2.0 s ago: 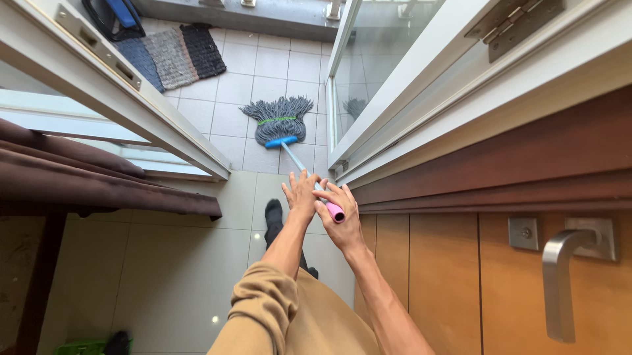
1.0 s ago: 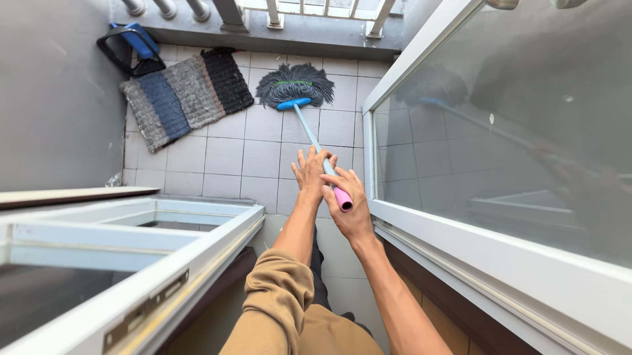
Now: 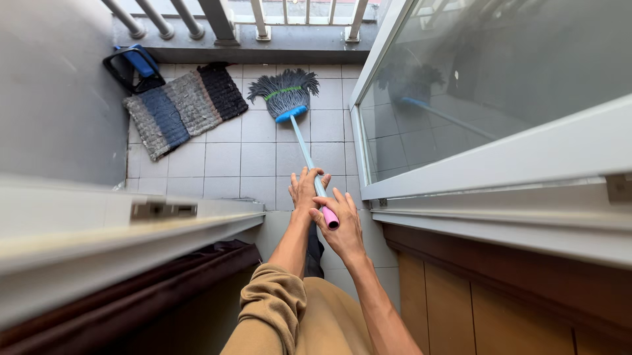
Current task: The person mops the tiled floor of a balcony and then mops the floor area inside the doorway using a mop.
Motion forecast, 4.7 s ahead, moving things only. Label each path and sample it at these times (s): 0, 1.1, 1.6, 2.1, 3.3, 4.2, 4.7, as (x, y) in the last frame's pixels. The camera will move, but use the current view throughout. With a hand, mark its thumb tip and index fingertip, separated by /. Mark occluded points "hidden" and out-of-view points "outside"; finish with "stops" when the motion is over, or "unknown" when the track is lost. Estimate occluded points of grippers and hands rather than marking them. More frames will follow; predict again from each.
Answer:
gray string mop with light blue handle: (292, 116) (295, 206) (284, 124) (274, 95) (342, 206) (321, 130) (304, 78)
left hand: (329, 178)/(321, 174) (330, 239)/(326, 236) (315, 169)/(311, 168) (309, 145)/(303, 143) (372, 234)/(370, 221) (360, 176)/(355, 176) (330, 156)/(325, 149)
right hand: (309, 213)/(314, 201) (322, 299)/(324, 281) (303, 196)/(305, 181) (294, 160)/(301, 145) (388, 280)/(393, 265) (367, 201)/(370, 188) (315, 180)/(322, 163)

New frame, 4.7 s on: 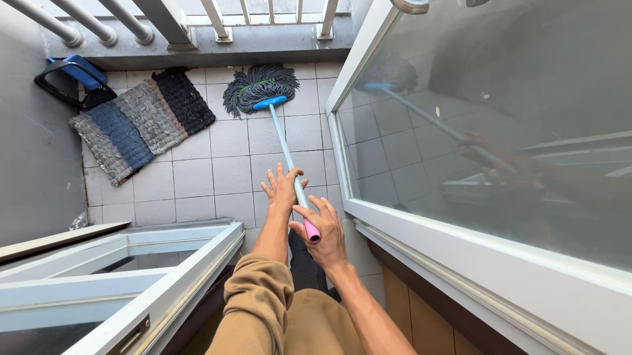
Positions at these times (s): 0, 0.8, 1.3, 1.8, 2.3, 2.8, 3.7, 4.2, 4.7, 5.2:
gray string mop with light blue handle: (271, 105) (289, 193) (310, 279) (295, 234) (263, 154) (255, 111) (292, 230) (323, 287) (328, 235) (325, 147)
left hand: (307, 181)/(302, 172) (331, 244)/(325, 235) (355, 301)/(347, 291) (338, 270)/(337, 265) (308, 207)/(308, 204) (293, 177)/(290, 172) (333, 274)/(328, 249) (347, 318)/(350, 299) (353, 284)/(348, 271) (359, 205)/(355, 200)
right hand: (289, 227)/(296, 206) (329, 331)/(331, 301) outside (338, 340)/(339, 325) (300, 250)/(301, 238) (275, 210)/(280, 196) (315, 340)/(317, 330) outside (344, 346)/(346, 334) (356, 240)/(358, 228)

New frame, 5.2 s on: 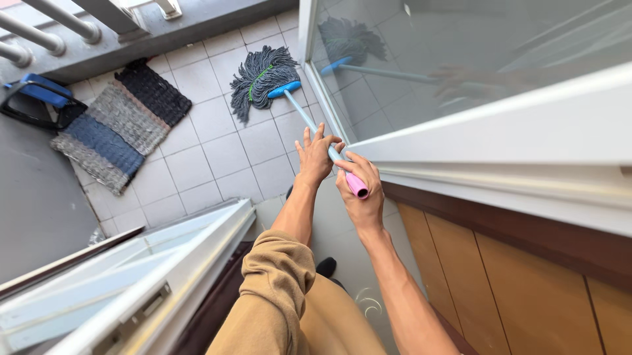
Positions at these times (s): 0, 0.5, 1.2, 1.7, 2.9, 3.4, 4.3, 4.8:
gray string mop with light blue handle: (285, 91) (268, 65) (265, 101) (293, 181) (344, 231) (307, 159) (344, 241) (341, 247)
left hand: (343, 147)/(339, 144) (319, 129)/(315, 123) (311, 183)/(303, 168) (341, 245)/(349, 226) (355, 294)/(386, 298) (323, 222)/(344, 218) (375, 286)/(386, 283) (368, 298)/(386, 294)
right hand: (339, 174)/(338, 162) (307, 149)/(306, 140) (296, 228)/(302, 211) (361, 298)/(366, 281) outside (365, 282)/(395, 266) outside outside

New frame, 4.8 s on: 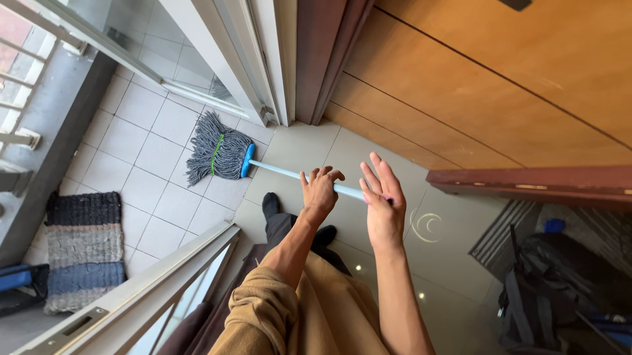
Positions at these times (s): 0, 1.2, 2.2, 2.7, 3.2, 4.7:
gray string mop with light blue handle: (250, 161) (195, 149) (326, 214) (256, 189) (179, 169) (328, 254)
left hand: (331, 192)/(342, 177) (283, 157)/(276, 152) (406, 199)/(397, 199) (342, 183)/(336, 182) (273, 163)/(267, 162) (395, 235)/(385, 232)
right hand: (369, 191)/(382, 161) (279, 156)/(277, 150) (466, 239)/(435, 207) (377, 216)/(355, 188) (279, 180)/(264, 160) (454, 291)/(427, 255)

